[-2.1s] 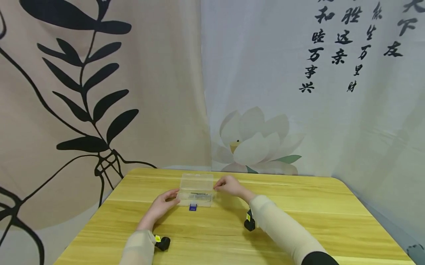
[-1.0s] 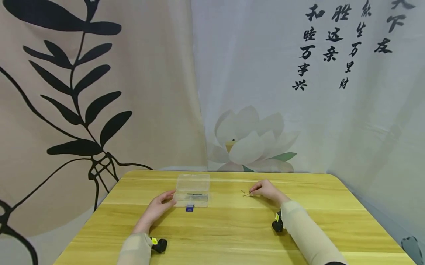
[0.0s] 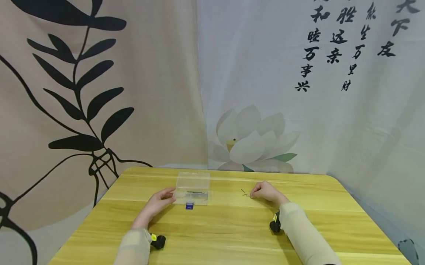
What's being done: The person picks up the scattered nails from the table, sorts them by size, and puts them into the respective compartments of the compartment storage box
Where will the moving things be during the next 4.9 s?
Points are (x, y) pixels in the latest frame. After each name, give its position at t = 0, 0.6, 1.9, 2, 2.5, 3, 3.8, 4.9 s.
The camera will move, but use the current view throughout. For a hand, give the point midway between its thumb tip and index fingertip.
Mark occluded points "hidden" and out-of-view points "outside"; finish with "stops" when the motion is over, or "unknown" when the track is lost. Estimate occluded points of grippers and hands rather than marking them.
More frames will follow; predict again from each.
small metal nail: (251, 197) (250, 197) (251, 195) (250, 195) (250, 194) (242, 185) (220, 187) (205, 194)
right hand: (247, 196) (246, 195) (247, 192) (247, 192) (247, 191) (238, 184) (215, 188) (203, 194)

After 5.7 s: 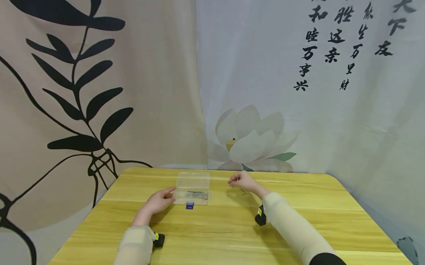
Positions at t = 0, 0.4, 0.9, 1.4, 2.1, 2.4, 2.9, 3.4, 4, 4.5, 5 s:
small metal nail: (244, 194) (244, 194) (244, 194) (244, 194) (247, 193) (246, 186) (239, 179) (234, 182) (218, 186) (208, 192) (205, 194)
right hand: (225, 183) (241, 186) (243, 193) (243, 194) (244, 191) (242, 184) (236, 177) (231, 181) (213, 184) (204, 190) (201, 192)

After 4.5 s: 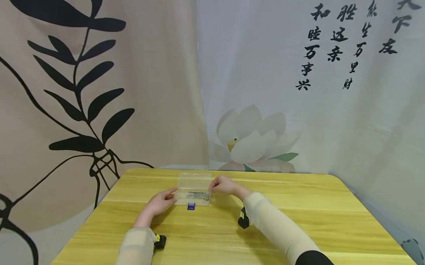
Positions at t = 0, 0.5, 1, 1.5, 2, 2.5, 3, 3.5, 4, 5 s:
right hand: (206, 191) (203, 193) (201, 197) (211, 186) (234, 180) (241, 187) (240, 190) (240, 191) (240, 192) (240, 189)

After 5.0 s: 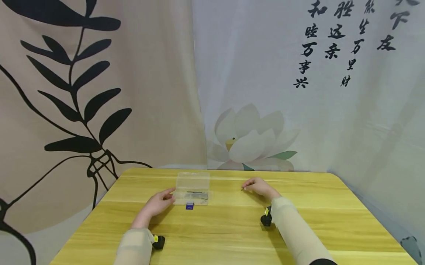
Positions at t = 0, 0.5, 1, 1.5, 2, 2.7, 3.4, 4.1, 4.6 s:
small metal nail: (242, 189) (244, 181) (240, 178) (238, 181) (229, 182) (211, 190) (204, 194) hidden hidden
right hand: (239, 188) (240, 180) (238, 175) (234, 179) (226, 180) (207, 188) (201, 193) (207, 190) (230, 186)

